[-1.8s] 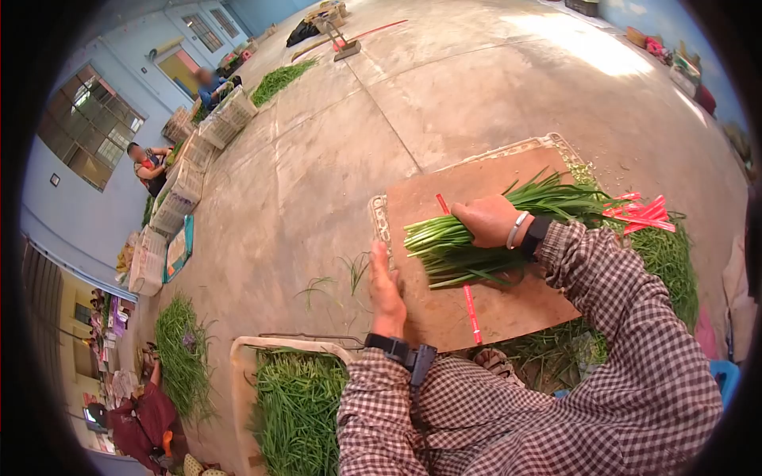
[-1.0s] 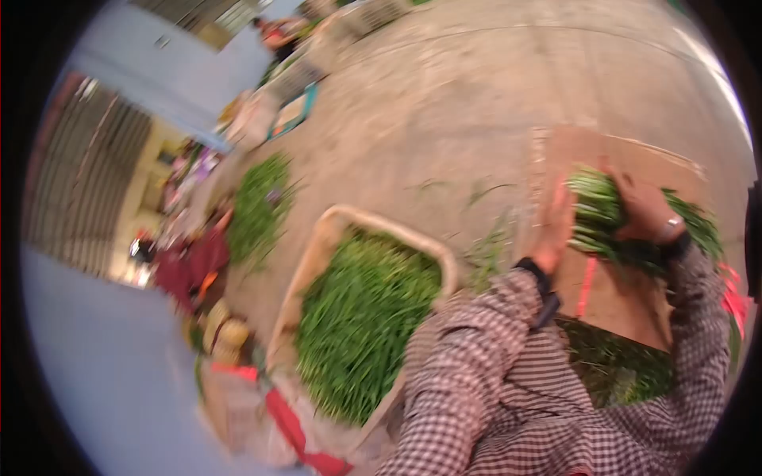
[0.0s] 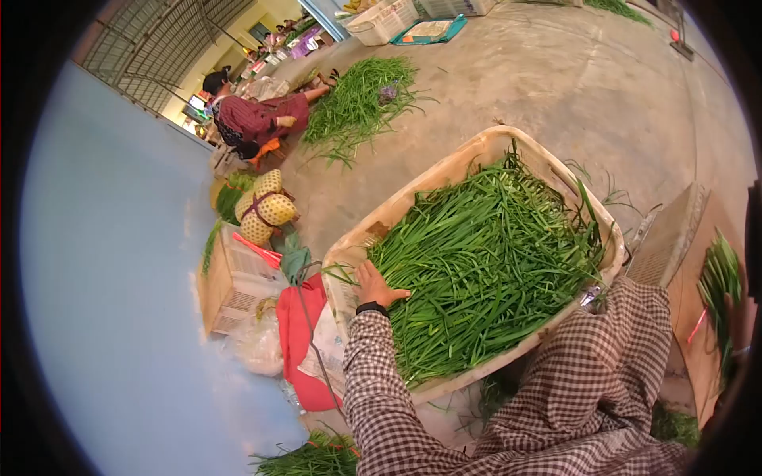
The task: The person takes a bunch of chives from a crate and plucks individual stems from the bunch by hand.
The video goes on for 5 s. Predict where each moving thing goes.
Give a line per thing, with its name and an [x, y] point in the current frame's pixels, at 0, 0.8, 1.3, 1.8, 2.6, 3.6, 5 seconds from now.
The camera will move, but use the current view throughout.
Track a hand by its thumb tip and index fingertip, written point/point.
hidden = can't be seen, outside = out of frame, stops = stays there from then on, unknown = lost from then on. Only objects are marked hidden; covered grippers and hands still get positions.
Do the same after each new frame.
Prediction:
loose bunch of long chives: [417, 238] [411, 239] [417, 238] [421, 238] [472, 259] [488, 266] [519, 233]
left hand: [402, 288]/[364, 258] [396, 274]/[381, 263] [400, 271]/[384, 255] [397, 270]/[391, 260] [485, 330]/[463, 308] [435, 295]/[452, 300] [454, 315]/[448, 301]
right hand: [729, 294]/[742, 261] [692, 288]/[692, 257] [667, 292]/[665, 262] [655, 291]/[655, 264] [463, 291]/[463, 303] [488, 301]/[482, 299] [544, 295]/[527, 274]

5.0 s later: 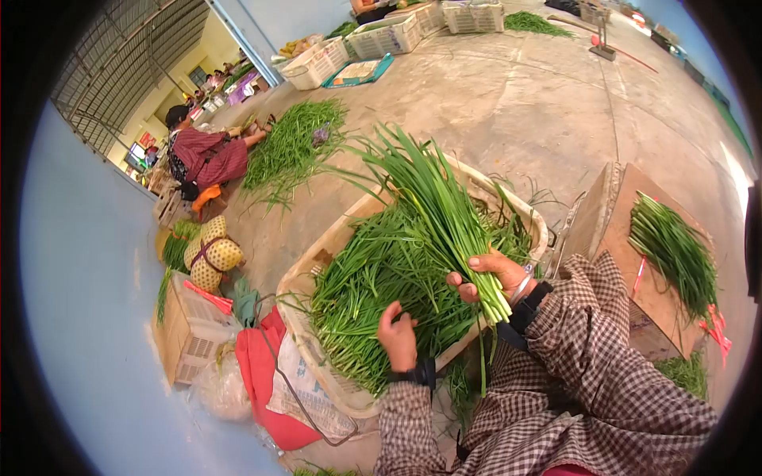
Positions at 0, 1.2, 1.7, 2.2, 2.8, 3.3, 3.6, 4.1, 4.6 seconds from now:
loose bunch of long chives: [443, 220] [662, 244] [614, 309] [615, 309] [656, 324] [614, 318] [596, 315] [582, 301] [577, 300]
left hand: [405, 310]/[397, 299] [562, 317]/[572, 256] [593, 316]/[595, 266] [614, 298]/[612, 259] [646, 279]/[653, 268] [608, 265]/[614, 267] [578, 261]/[586, 260] [554, 255]/[564, 256] [542, 255]/[553, 255]
right hand: [471, 258]/[455, 248] [678, 330]/[654, 311] [637, 362]/[627, 341] [642, 365]/[643, 336] [660, 386]/[677, 341] [679, 359]/[672, 353] [678, 360]/[674, 357] [667, 344]/[672, 326] [676, 358]/[672, 360]

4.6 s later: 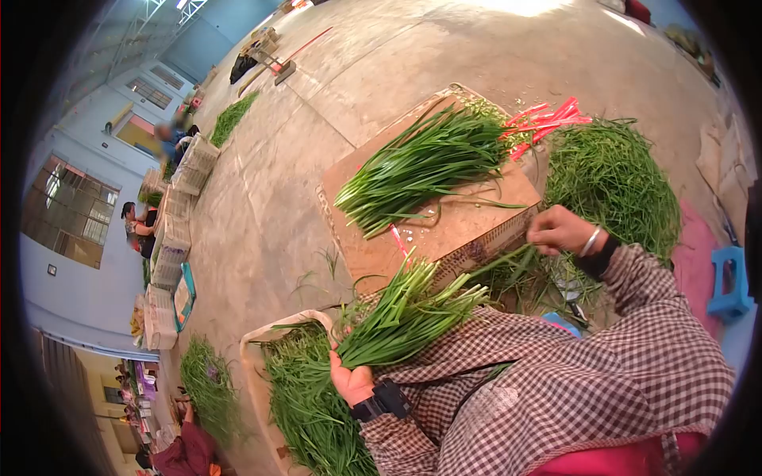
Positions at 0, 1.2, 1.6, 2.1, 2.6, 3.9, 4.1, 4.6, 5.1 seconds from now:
loose bunch of long chives: [395, 326] [393, 324] [391, 321] [392, 321] [394, 322] [392, 329] [395, 331] [394, 350] [384, 358]
left hand: [327, 348]/[331, 340] [328, 351]/[332, 342] [326, 353]/[329, 344] [327, 352]/[330, 343] [328, 352]/[330, 343] [326, 349]/[329, 339] [324, 348]/[328, 338] [313, 352]/[320, 344] [306, 346]/[309, 336]
right hand: [534, 235]/[534, 240] [543, 252]/[546, 257] [468, 284]/[459, 266] [516, 251]/[517, 255] [465, 294]/[469, 300] [556, 273]/[564, 270] [508, 275]/[495, 262] [458, 319]/[430, 277] [451, 325]/[414, 313]

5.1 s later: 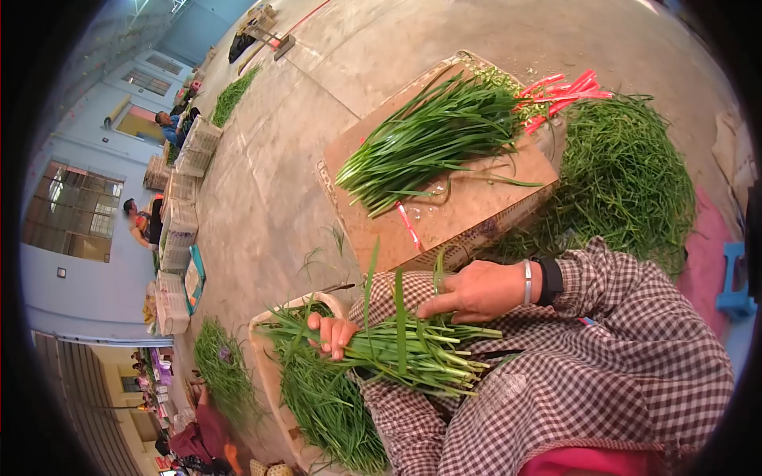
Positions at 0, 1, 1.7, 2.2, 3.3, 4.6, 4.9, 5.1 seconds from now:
loose bunch of long chives: [391, 347] [390, 335] [381, 348] [386, 348] [383, 331] [387, 326] [388, 321] [388, 319]
left hand: [310, 336]/[312, 327] [323, 335]/[316, 319] [316, 351]/[307, 332] [317, 354]/[307, 334] [314, 331]/[317, 327] [309, 334]/[314, 326] [310, 330]/[315, 323] [313, 328]/[317, 323]
right hand: [461, 316]/[422, 304] [435, 305]/[417, 292] [536, 193]/[531, 206] [529, 255]/[519, 239] [431, 272]/[426, 266] [467, 271]/[469, 274] [532, 223]/[533, 230] [568, 232]/[571, 228]

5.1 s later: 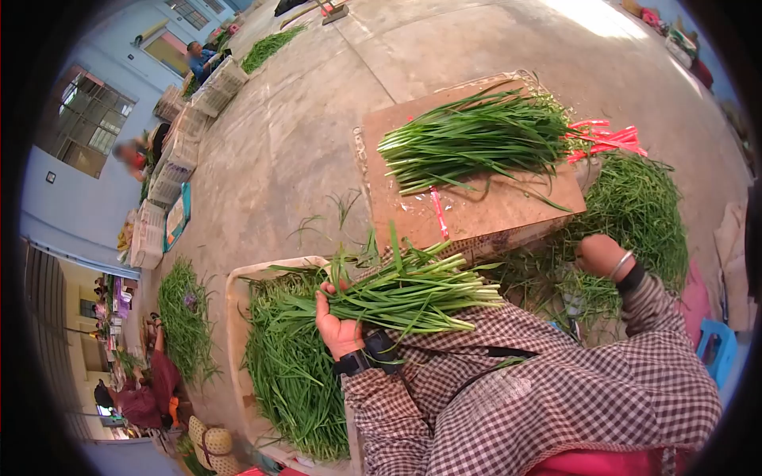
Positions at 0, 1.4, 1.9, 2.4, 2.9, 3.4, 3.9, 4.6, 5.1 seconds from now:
loose bunch of long chives: [399, 297] [399, 294] [391, 294] [391, 296] [399, 295] [398, 294] [403, 292] [364, 306] [401, 288]
right hand: [584, 257]/[587, 254] [468, 232]/[468, 221] [445, 277]/[445, 281] [437, 269]/[443, 279] [554, 301]/[561, 303] [460, 293]/[462, 288] [519, 281]/[522, 278] [439, 293]/[448, 285] [490, 323]/[488, 310]

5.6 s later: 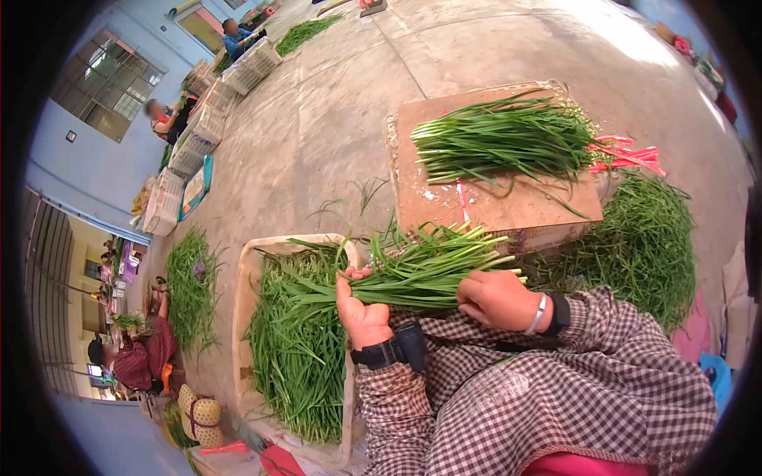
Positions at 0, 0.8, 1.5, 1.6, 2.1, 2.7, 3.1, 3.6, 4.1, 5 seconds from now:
loose bunch of long chives: [417, 275] [417, 274] [417, 276] [422, 277] [428, 277] [431, 275] [431, 275] [425, 282] [440, 278] [440, 278]
single long chive stem: hidden hidden hidden hidden [543, 294] [602, 159] outside [451, 239] hidden hidden
left hand: [338, 269]/[347, 273] [342, 269]/[348, 273] [338, 269]/[348, 267] [339, 269]/[348, 265] [342, 272]/[348, 266] [340, 272]/[347, 271] [357, 266]/[361, 267] [356, 274]/[362, 255] [353, 269]/[364, 272] [366, 264]/[372, 265]
right hand: [467, 303]/[470, 293] [450, 290]/[456, 273] [477, 311]/[483, 306] [525, 319]/[528, 315] [576, 286]/[578, 285] [617, 105]/[616, 122] unknown

